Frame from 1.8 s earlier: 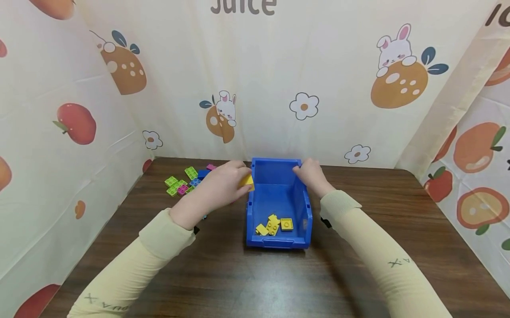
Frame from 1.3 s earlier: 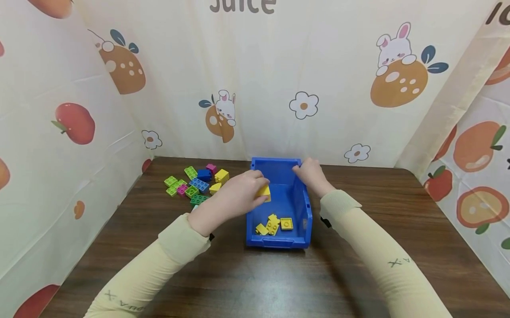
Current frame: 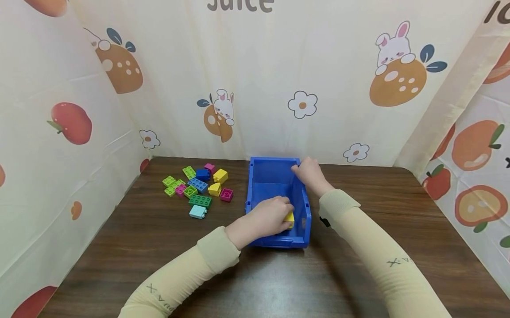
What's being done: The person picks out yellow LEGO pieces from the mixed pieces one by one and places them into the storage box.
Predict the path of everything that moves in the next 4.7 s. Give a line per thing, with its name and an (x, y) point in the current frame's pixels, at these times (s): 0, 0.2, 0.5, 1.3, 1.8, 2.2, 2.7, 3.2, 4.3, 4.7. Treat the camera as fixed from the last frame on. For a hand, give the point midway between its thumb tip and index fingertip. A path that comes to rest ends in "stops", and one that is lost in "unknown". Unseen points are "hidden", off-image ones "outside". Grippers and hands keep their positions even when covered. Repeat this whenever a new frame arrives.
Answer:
yellow square LEGO brick: (290, 218) (292, 222) (293, 224) (294, 226) (291, 230) stops
left hand: (293, 221) (294, 225) (295, 228) (297, 228) (296, 223) (290, 212) (268, 198) (244, 191) (220, 188) (219, 188)

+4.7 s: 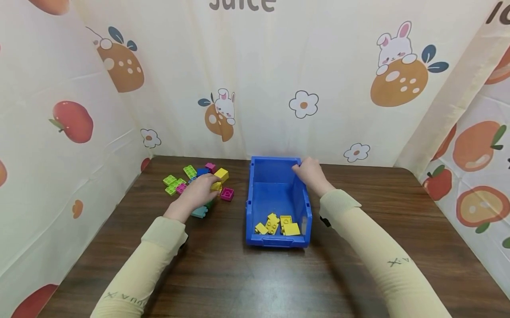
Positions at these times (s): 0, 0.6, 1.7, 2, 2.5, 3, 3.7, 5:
yellow sloped LEGO brick: (217, 186) (218, 187) (218, 186) (217, 184) (220, 182) (231, 181) (253, 178) (282, 204)
left hand: (220, 188) (220, 188) (221, 188) (219, 186) (221, 185) (236, 183) (259, 180) (289, 204)

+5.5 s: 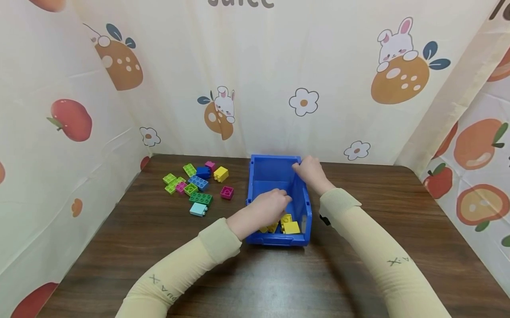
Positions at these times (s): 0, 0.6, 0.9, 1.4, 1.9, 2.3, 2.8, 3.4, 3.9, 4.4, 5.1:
left hand: (289, 209) (288, 212) (288, 213) (287, 213) (289, 214) (291, 215) (292, 208) (282, 189) (255, 170) (244, 169) (234, 174)

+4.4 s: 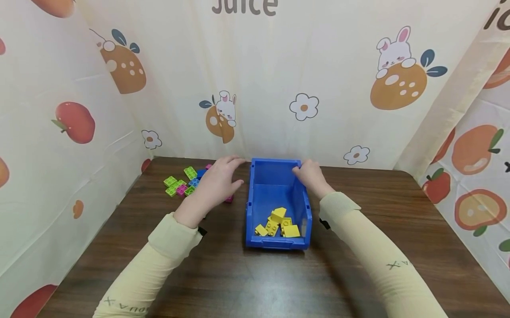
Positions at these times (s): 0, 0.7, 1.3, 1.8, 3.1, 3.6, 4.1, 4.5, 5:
magenta square LEGO brick: (229, 199) (229, 199) (229, 199) (231, 194) (230, 193) (228, 189) (230, 186) (235, 183) (245, 182)
left hand: (245, 172) (235, 177) (235, 188) (233, 194) (230, 197) (228, 193) (232, 186) (237, 182) (247, 182)

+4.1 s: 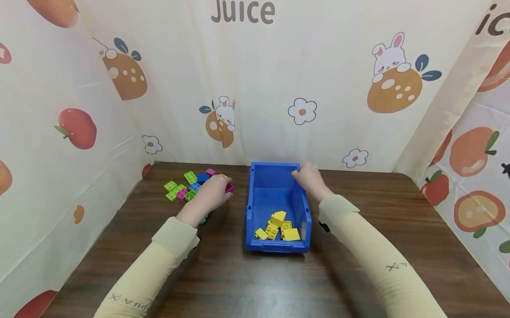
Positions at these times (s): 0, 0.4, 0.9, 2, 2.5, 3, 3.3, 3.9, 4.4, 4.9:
magenta square LEGO brick: (229, 188) (234, 185) (243, 184) (266, 204) (270, 216) hidden hidden hidden hidden hidden
left hand: (232, 189) (237, 185) (247, 185) (271, 207) (273, 218) (273, 226) (274, 226) (274, 224) (276, 224) (279, 222)

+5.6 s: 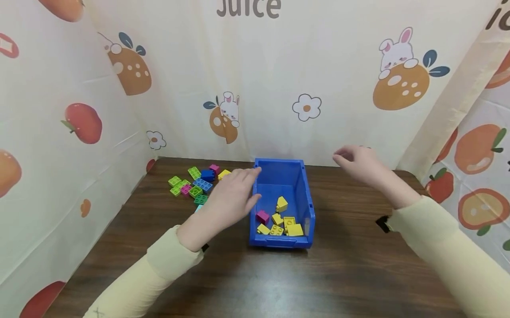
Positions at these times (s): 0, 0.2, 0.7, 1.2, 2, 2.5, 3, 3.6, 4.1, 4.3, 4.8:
yellow square LEGO brick: (224, 174) (224, 174) (224, 174) (224, 174) (224, 174) (224, 174) (224, 174) (231, 174) (231, 175) (231, 174) (234, 169)
left hand: (261, 186) (245, 185) (230, 203) (226, 213) (229, 205) (233, 182) (231, 175) (229, 176) (229, 175) (229, 175) (232, 170)
right hand: (335, 157) (354, 162) (363, 203) (352, 217) (337, 212) (313, 199) (306, 192) (304, 186) stops

